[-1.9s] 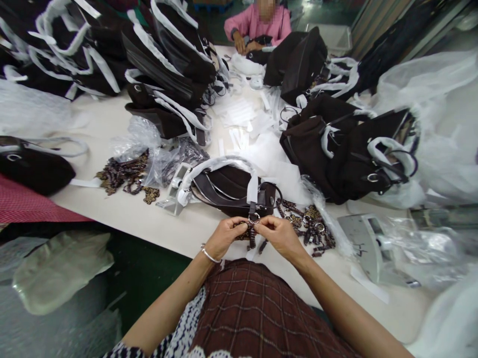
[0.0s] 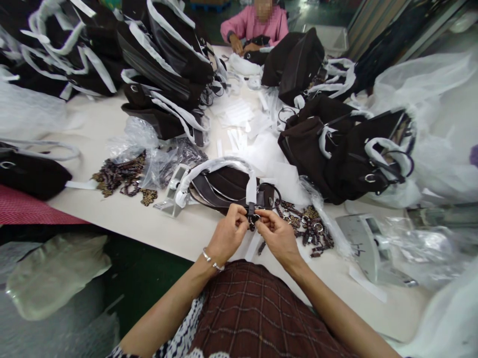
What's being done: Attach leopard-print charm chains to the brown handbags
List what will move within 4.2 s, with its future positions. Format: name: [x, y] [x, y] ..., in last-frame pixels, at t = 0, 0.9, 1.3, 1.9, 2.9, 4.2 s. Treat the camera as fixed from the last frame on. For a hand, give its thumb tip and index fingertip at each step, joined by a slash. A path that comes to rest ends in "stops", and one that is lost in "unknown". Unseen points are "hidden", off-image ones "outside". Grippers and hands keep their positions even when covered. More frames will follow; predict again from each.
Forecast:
left hand: [247, 222]/[247, 215] [247, 227]/[250, 213] [247, 223]/[242, 215] [250, 222]/[244, 214] [251, 223]/[252, 225] [255, 220]/[252, 221]

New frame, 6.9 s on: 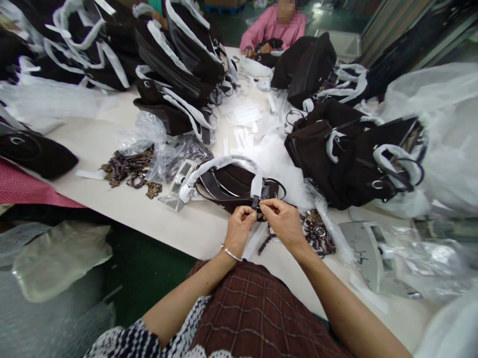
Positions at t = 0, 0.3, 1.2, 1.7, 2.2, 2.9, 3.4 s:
leopard-print charm chain: [259, 214] [260, 213] [264, 205] [262, 206] [260, 207] [262, 208] [269, 217]
left hand: [257, 214]/[255, 215] [257, 215]/[255, 216] [261, 197]/[261, 199] [259, 200]/[258, 202] [257, 199]/[257, 200] [256, 205]/[255, 205] [268, 208]/[271, 211]
right hand: [265, 206]/[260, 204] [265, 205]/[261, 204] [268, 194]/[264, 192] [263, 196]/[260, 195] [263, 196]/[259, 194] [269, 195]/[268, 198] [274, 205]/[275, 208]

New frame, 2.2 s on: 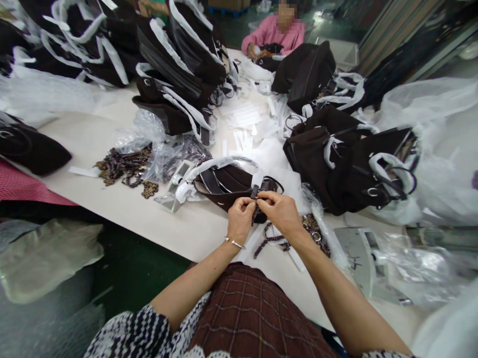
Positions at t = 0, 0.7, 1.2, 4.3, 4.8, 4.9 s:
leopard-print charm chain: [258, 211] [260, 211] [265, 221] [248, 218] [250, 223] [247, 225]
left hand: [255, 203]/[255, 204] [254, 208]/[253, 208] [266, 212]/[269, 215] [268, 221]/[261, 223] [266, 219]/[262, 220] [268, 218]/[265, 221]
right hand: [262, 200]/[257, 197] [267, 200]/[266, 202] [273, 209]/[272, 213] [270, 215]/[267, 212] [270, 216]/[269, 217] [270, 215]/[269, 217]

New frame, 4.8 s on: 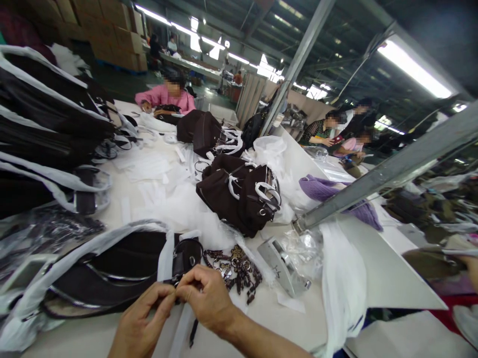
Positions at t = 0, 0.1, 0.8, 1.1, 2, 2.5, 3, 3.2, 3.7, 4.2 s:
brown handbag with wrapped handles: [123, 271] [123, 271] [137, 271] [146, 267] [185, 133] stops
leopard-print charm chain: [178, 294] [175, 299] hidden hidden [175, 141] stops
brown handbag with wrapped handles: [252, 202] [252, 202] hidden hidden [236, 191] [251, 196] [247, 176] [245, 165] [110, 286] [111, 280]
left hand: [176, 296]/[173, 298] [177, 295]/[176, 298] [116, 311]/[122, 294] [102, 305]/[111, 295] [88, 297]/[98, 282] unknown
right hand: [178, 290]/[177, 292] [178, 289]/[178, 292] [168, 301]/[163, 257] [174, 274]/[160, 262] [237, 166]/[247, 162] [254, 193]/[263, 194] unknown

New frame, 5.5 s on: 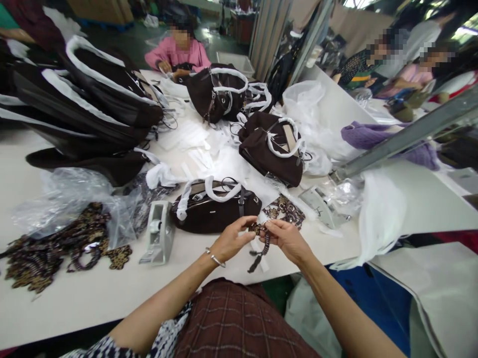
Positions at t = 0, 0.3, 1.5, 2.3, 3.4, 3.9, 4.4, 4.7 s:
leopard-print charm chain: [261, 239] [254, 246] [233, 239] [225, 240] [215, 228] [219, 233] [222, 235] [227, 239]
left hand: [255, 235]/[259, 220] [252, 239]/[254, 230] [234, 243]/[235, 230] [222, 231]/[219, 239] [219, 216]/[220, 224] [223, 220]/[226, 228] [225, 224]/[225, 228] [230, 226]/[230, 229]
right hand: [267, 223]/[264, 226] [257, 228]/[252, 232] [236, 227]/[235, 228] [229, 229]/[229, 233] [225, 228]/[224, 226] [227, 226]/[228, 225] [228, 228]/[227, 227] [235, 226]/[234, 226]

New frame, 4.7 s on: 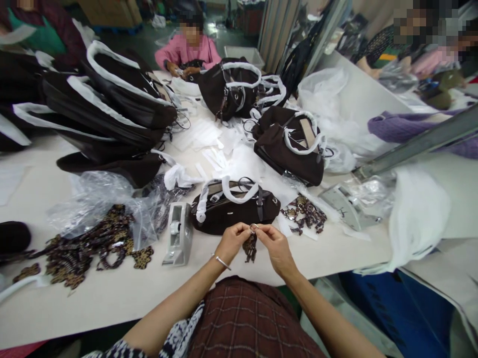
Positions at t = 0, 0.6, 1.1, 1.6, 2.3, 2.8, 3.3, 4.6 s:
brown handbag with wrapped handles: [235, 209] [237, 205] [236, 206] [238, 205] [237, 204] [235, 210] [234, 210] [252, 196]
leopard-print charm chain: [250, 244] [266, 221] [265, 220] [265, 218] [259, 222] [260, 223] [257, 225] hidden
left hand: [252, 229]/[251, 233] [263, 203]/[260, 198] [261, 199]/[257, 200] [261, 202]/[256, 204] [260, 205]/[254, 206] [258, 213]/[256, 215] [257, 213]/[255, 214] [316, 222]/[325, 217]
right hand: [258, 230]/[256, 230] [275, 209]/[272, 215] [272, 203]/[269, 209] [273, 203]/[271, 209] [263, 205]/[263, 212] [264, 213]/[263, 215] [270, 230]/[265, 229] [331, 211]/[324, 214]

